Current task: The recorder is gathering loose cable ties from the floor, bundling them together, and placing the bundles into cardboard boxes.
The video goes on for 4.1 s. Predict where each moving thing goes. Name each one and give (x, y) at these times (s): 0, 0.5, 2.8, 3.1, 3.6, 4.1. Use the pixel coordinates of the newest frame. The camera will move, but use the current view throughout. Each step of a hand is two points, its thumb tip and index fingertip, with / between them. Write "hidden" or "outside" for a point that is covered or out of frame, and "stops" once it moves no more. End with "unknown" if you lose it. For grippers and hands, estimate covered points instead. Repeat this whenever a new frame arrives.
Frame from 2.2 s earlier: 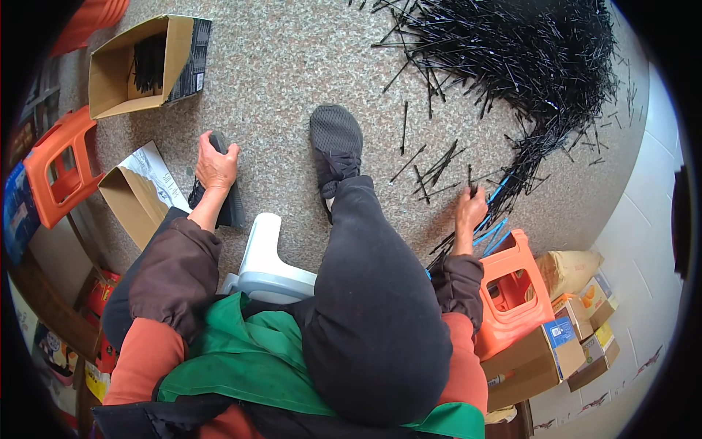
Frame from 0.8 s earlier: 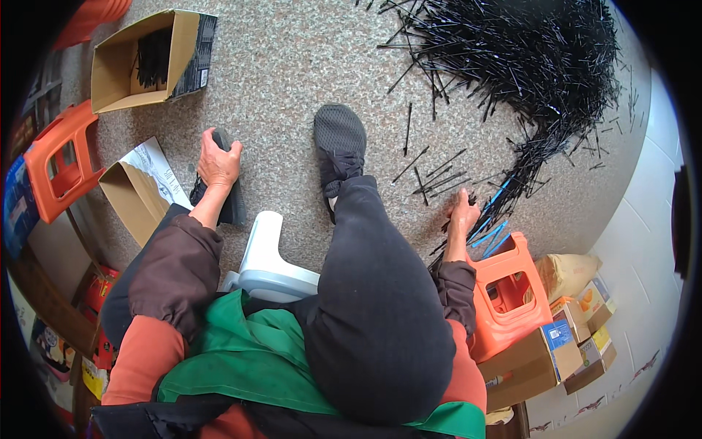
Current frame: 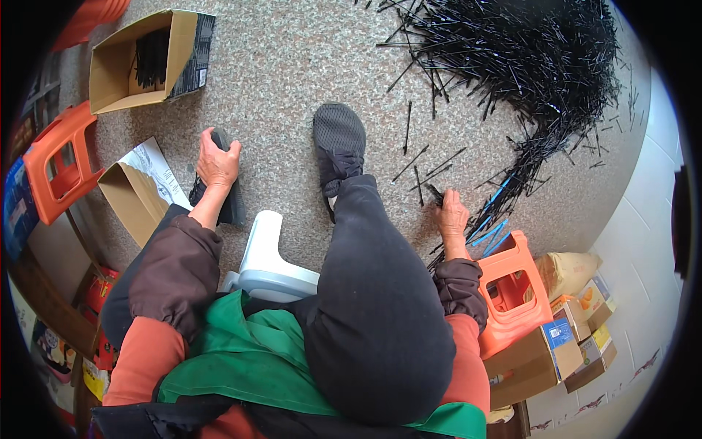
bundle of black cable ties: (441, 200) (452, 186) (436, 181) (427, 169) (416, 139) (439, 88)
right hand: (441, 206)/(446, 197) (442, 179)/(443, 183) (426, 174)/(426, 182) (422, 164)/(423, 167) (411, 138)/(414, 131) (427, 86)/(443, 92)

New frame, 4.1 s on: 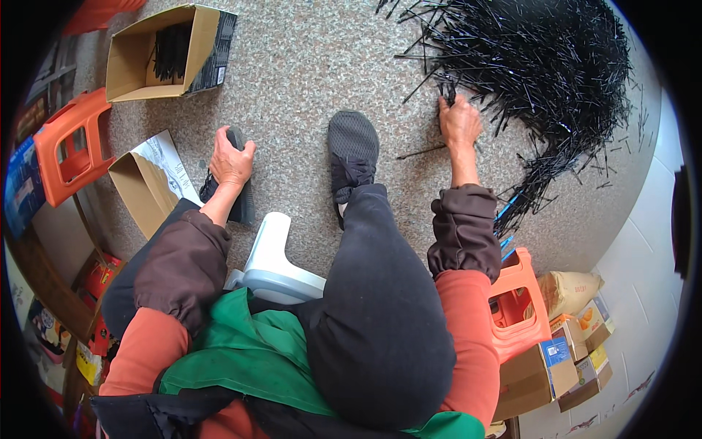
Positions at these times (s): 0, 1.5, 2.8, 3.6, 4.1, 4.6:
bundle of black cable ties: (451, 101) (460, 186) (444, 169) (457, 97) (455, 206) (456, 183)
right hand: (439, 98)/(455, 105) (458, 168)/(457, 177) (442, 165)/(443, 161) (447, 102)/(463, 98) (447, 186)/(448, 191) (449, 164)/(452, 177)

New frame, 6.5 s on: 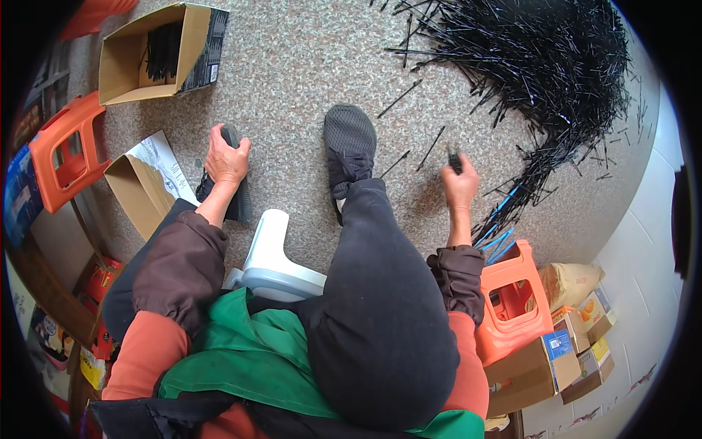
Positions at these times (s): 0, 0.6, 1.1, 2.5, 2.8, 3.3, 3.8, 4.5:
bundle of black cable ties: (455, 167) (435, 170) (403, 166) (433, 141) (461, 199) (445, 170) (446, 195) (461, 193)
right hand: (448, 164)/(451, 161) (424, 171)/(428, 158) (394, 164)/(405, 165) (427, 148)/(438, 141) (454, 181)/(455, 184) (433, 166)/(441, 169) (444, 184)/(445, 191) (461, 181)/(463, 186)

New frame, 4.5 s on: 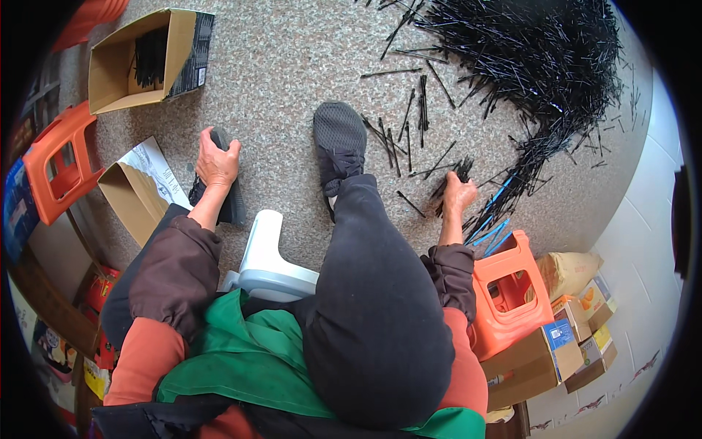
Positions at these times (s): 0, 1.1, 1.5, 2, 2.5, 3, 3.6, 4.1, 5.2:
bundle of black cable ties: (453, 184) (429, 192) (413, 208) (448, 119) (451, 175) (467, 171) (445, 162) (438, 151) (407, 106)
right hand: (453, 172)/(455, 177) (425, 197)/(432, 192) (406, 213)/(413, 204) (431, 115)/(445, 118) (446, 153)/(448, 157) (464, 158)/(468, 164) (437, 164)/(444, 157) (440, 152)/(440, 147) (399, 111)/(410, 110)

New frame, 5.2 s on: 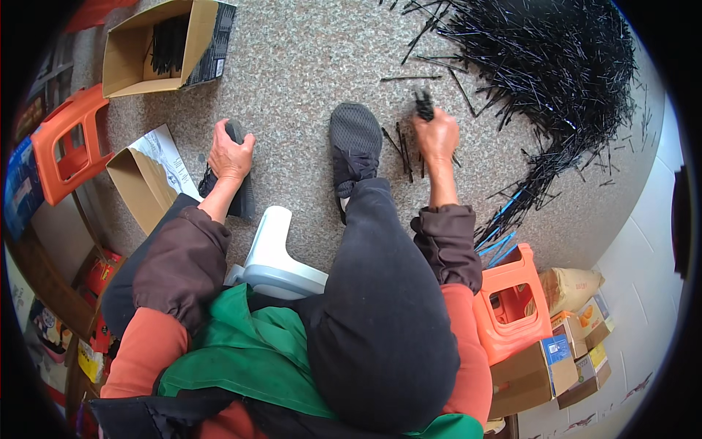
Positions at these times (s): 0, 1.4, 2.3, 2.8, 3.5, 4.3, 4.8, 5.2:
bundle of black cable ties: (427, 113) (468, 88) (463, 79) (436, 106) (388, 102) (336, 150) (143, 41) (128, 52)
right hand: (418, 117)/(429, 117) (461, 91)/(469, 90) (449, 88)/(458, 83) (428, 110)/(436, 108) (376, 92)/(369, 96) (349, 93)/(318, 103) (379, 88)/(367, 88) (395, 93)/(385, 94)

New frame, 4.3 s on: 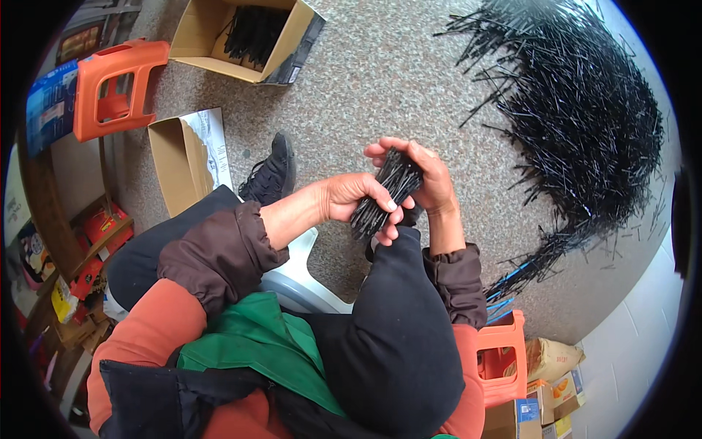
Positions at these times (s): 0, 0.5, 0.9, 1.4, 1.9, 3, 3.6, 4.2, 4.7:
bundle of black cable ties: (387, 192) (228, 20) (201, 23) hidden hidden hidden hidden hidden hidden
small bunch of black cable ties: hidden hidden hidden hidden (499, 142) (463, 210) (466, 267) (475, 265) (477, 243)
left hand: (393, 205)/(409, 205) (247, 13)/(242, 8) (205, 30)/(194, 22) (224, 30)/(211, 28) (278, 55)/(267, 37) (317, 159)/(273, 118) (310, 157)/(270, 112) unknown
right hand: (413, 144)/(381, 143) (434, 144)/(422, 139) (445, 151)/(435, 148) (483, 148)/(493, 130) (497, 148)/(497, 139) (457, 212)/(467, 210) (478, 261)/(466, 263) (473, 259)/(472, 264) (479, 237)/(477, 246)

